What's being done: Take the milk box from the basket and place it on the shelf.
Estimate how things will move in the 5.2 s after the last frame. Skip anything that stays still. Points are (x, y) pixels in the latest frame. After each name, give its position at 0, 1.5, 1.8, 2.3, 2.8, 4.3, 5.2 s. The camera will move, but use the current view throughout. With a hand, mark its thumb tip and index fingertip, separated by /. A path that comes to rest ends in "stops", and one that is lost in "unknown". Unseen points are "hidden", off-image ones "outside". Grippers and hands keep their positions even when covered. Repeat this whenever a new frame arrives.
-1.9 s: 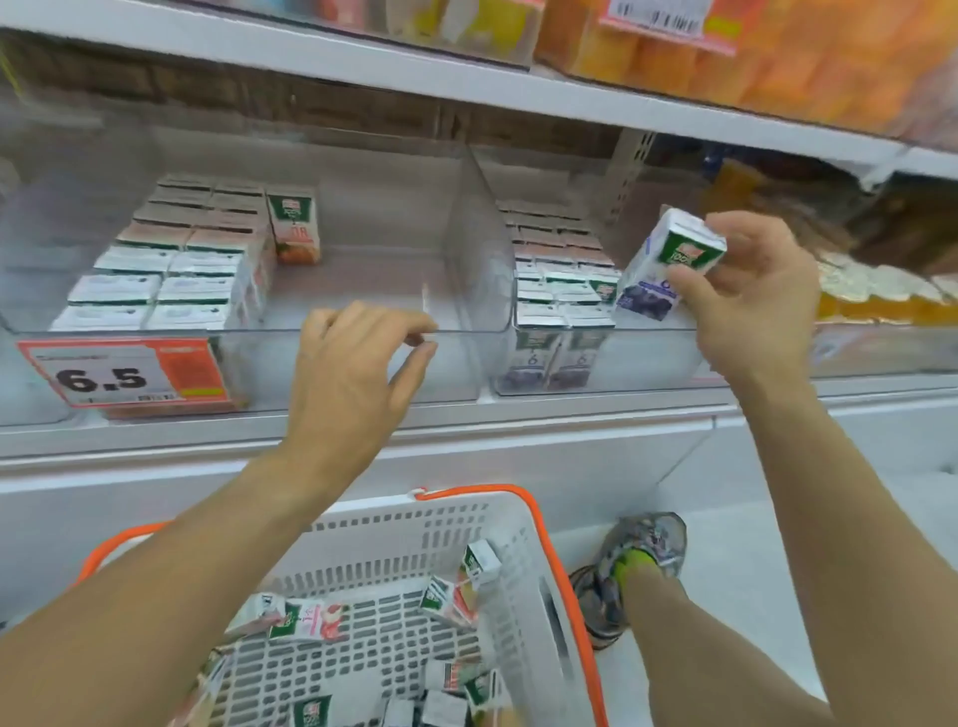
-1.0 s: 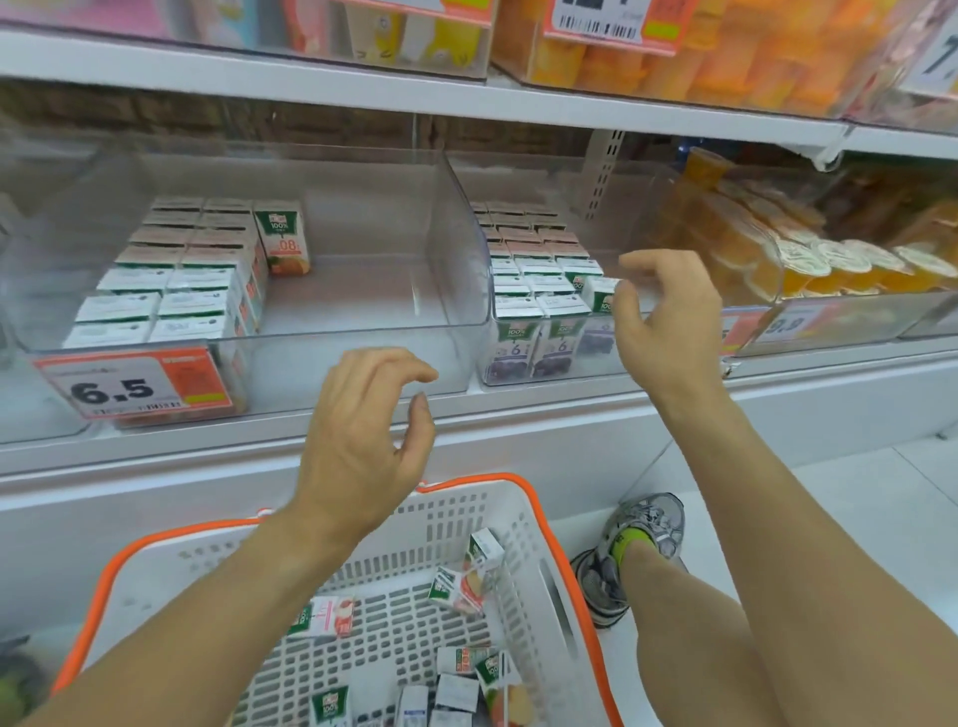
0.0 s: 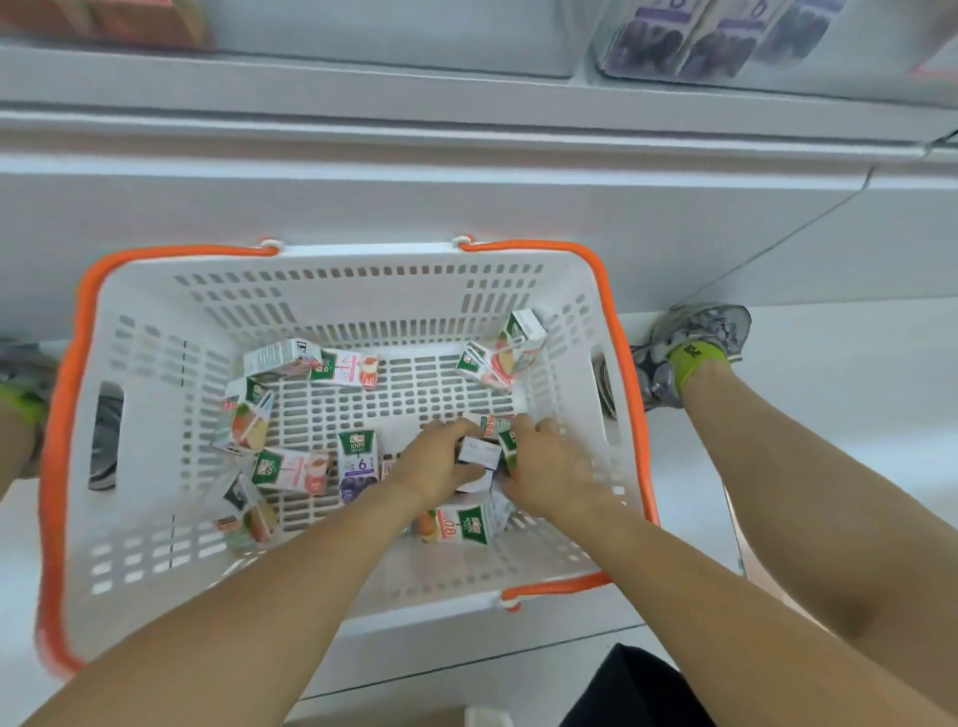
purple grape drink carton: (477, 454) (407, 398) (371, 339) hidden hidden outside outside
orange fruit drink carton: (507, 448) (467, 393) (447, 314) outside outside outside outside
left hand: (479, 466)/(482, 438) (402, 385)/(390, 361) (365, 294)/(388, 347) unknown
right hand: (498, 465)/(516, 430) (469, 425)/(484, 380) (461, 348)/(463, 271) outside outside outside outside

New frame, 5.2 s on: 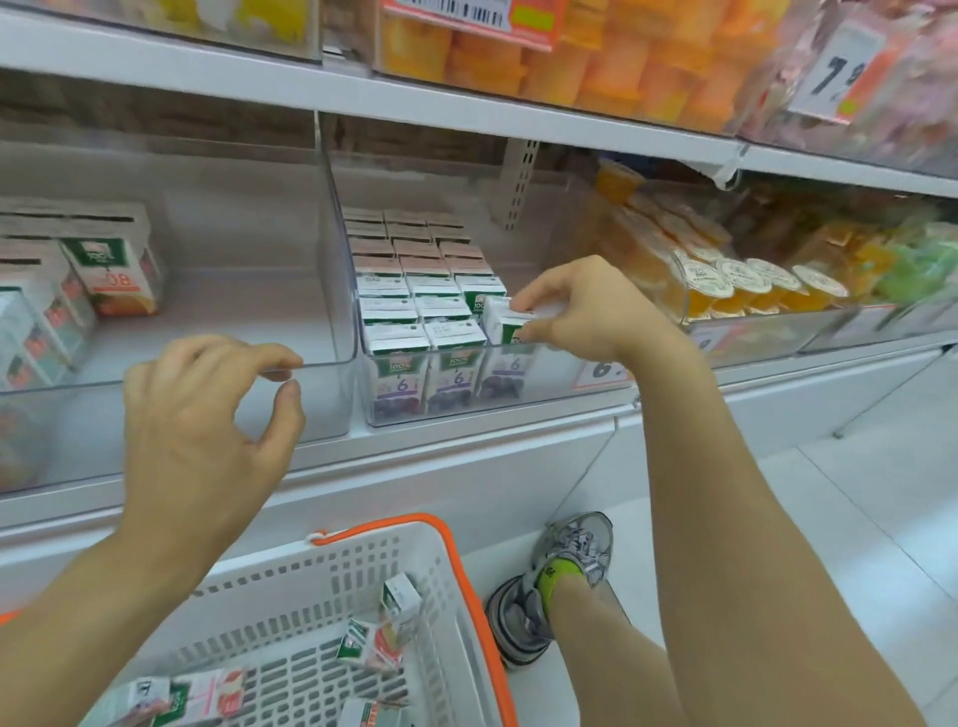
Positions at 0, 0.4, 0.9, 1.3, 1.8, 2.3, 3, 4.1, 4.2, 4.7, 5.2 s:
purple grape drink carton: (507, 348) (505, 364) stops
pink peach drink carton: (130, 700) (130, 700) (130, 700) (130, 700) (130, 700) (142, 704) (90, 720) outside outside outside outside
pink peach drink carton: (202, 696) (202, 696) (202, 696) (202, 696) (202, 696) (203, 694) (215, 677) outside outside outside outside
left hand: (285, 381)/(291, 367) (281, 389)/(293, 366) (281, 399)/(293, 364) (248, 432)/(246, 422) outside (117, 726)/(115, 682) (79, 703)/(86, 717) outside outside outside unknown
right hand: (516, 327)/(513, 314) (510, 303)/(514, 292) (502, 301)/(508, 296) (471, 277)/(468, 273) (304, 684)/(305, 676) (214, 721)/(213, 662) (243, 707)/(212, 639) outside outside outside unknown

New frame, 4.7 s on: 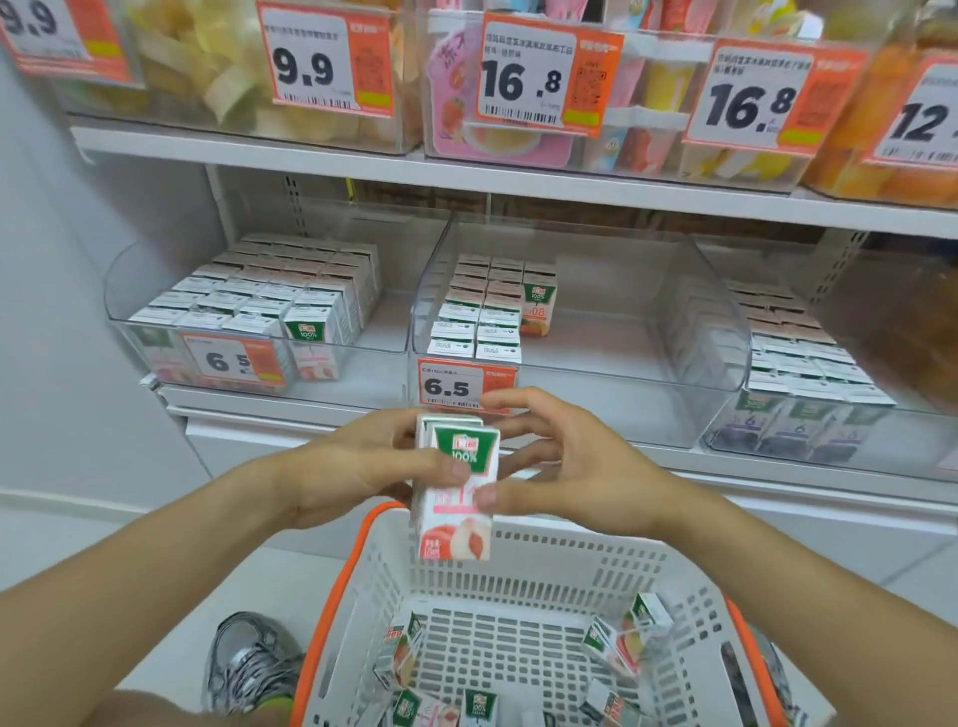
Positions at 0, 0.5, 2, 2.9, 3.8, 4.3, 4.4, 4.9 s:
pink peach drink carton: (428, 468) (287, 426) (384, 255) hidden hidden hidden hidden (401, 263)
pink peach drink carton: (458, 492) (338, 437) (387, 287) stops
orange fruit drink carton: outside outside outside outside outside outside outside (441, 508)
pink peach drink carton: outside outside outside outside outside outside outside (543, 510)
left hand: (465, 474)/(482, 442) (336, 421)/(338, 375) (300, 292)/(313, 290) (460, 672)/(461, 670) outside outside outside (451, 548)/(455, 520)
right hand: (478, 499)/(475, 411) (339, 453)/(339, 356) (381, 295)/(390, 244) (520, 661)/(521, 652) outside outside outside (560, 525)/(536, 505)

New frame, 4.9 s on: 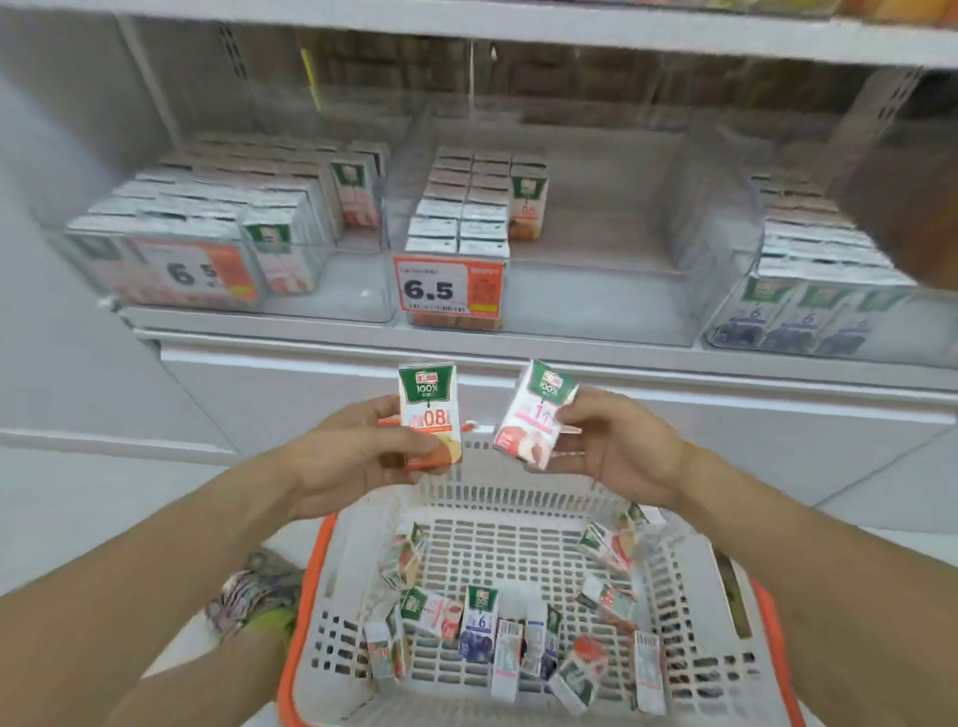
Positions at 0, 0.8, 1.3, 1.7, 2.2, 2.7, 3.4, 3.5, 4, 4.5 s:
orange fruit drink carton: (430, 415) (347, 290) (413, 277) (551, 138) (533, 216) stops
pink peach drink carton: (536, 414) (432, 306) (489, 312) (678, 200) (656, 199) (523, 222) (274, 189) (269, 229) (274, 262) (277, 274)
left hand: (440, 452)/(446, 427) (404, 308)/(412, 298) (454, 274)/(462, 268) (560, 165)/(541, 111) (536, 211)/(534, 165) (532, 210)/(538, 160) (264, 184)/(281, 152) (267, 223)/(286, 195) (247, 226)/(273, 222) (422, 461)/(424, 473)
right hand: (554, 426)/(529, 409) (441, 291)/(424, 290) (488, 288)/(490, 290) (677, 200)/(711, 167) (663, 192)/(690, 172) (520, 213)/(565, 175) (449, 234)/(448, 194) (444, 235)/(441, 203) (444, 242)/(438, 226) (460, 466)/(456, 458)

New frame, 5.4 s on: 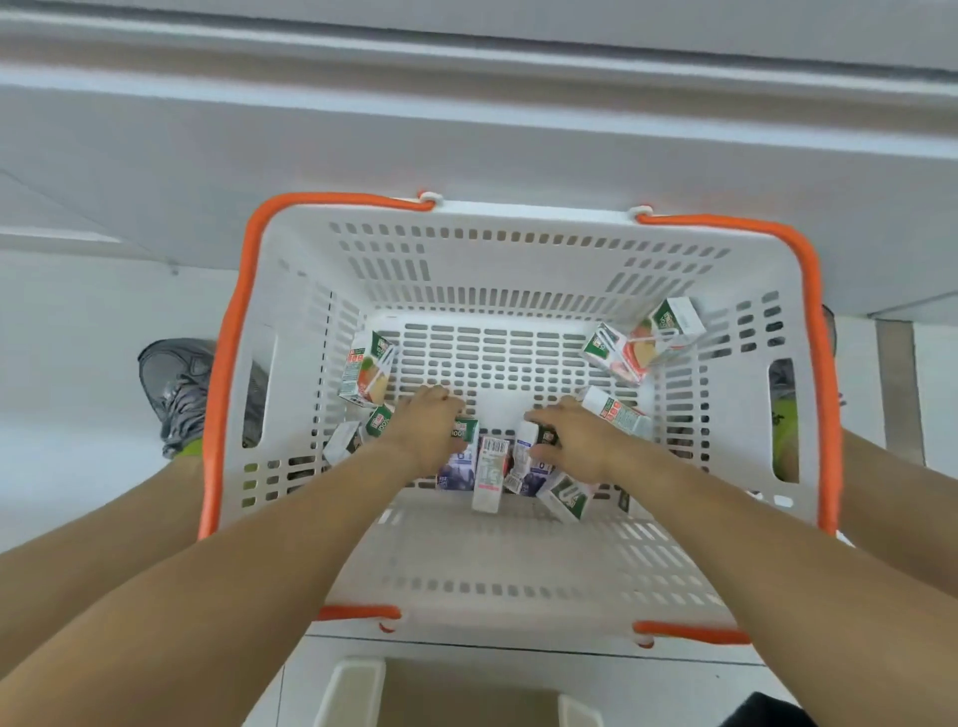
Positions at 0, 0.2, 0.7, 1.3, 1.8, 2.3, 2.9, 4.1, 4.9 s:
purple grape drink carton: (458, 454) (451, 477) (430, 432) hidden hidden hidden hidden hidden outside
purple grape drink carton: (531, 457) (530, 468) (529, 474) hidden hidden hidden hidden hidden outside
left hand: (464, 439)/(463, 404) (459, 465)/(458, 432) (440, 422)/(423, 401) outside/(651, 7) unknown
right hand: (530, 448)/(526, 408) (529, 467)/(528, 428) (509, 492)/(521, 447) (866, 268)/(842, 193) unknown

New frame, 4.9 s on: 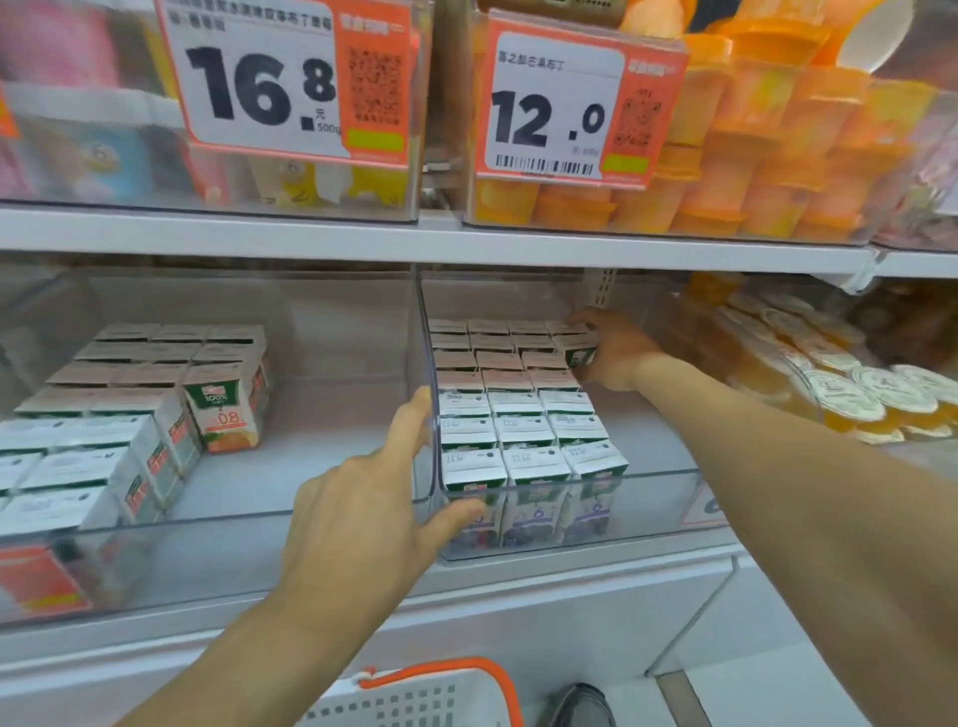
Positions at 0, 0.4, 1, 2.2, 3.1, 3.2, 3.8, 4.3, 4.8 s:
orange fruit drink carton: hidden hidden hidden outside outside (247, 698) outside (168, 598) (186, 404)
left hand: (491, 499)/(423, 379) (492, 506)/(426, 376) (487, 504)/(427, 384) outside outside outside outside outside outside
right hand: (569, 379)/(567, 321) (567, 372)/(566, 320) (608, 339)/(604, 336) outside outside outside outside (120, 672)/(115, 638) (156, 419)/(178, 389)

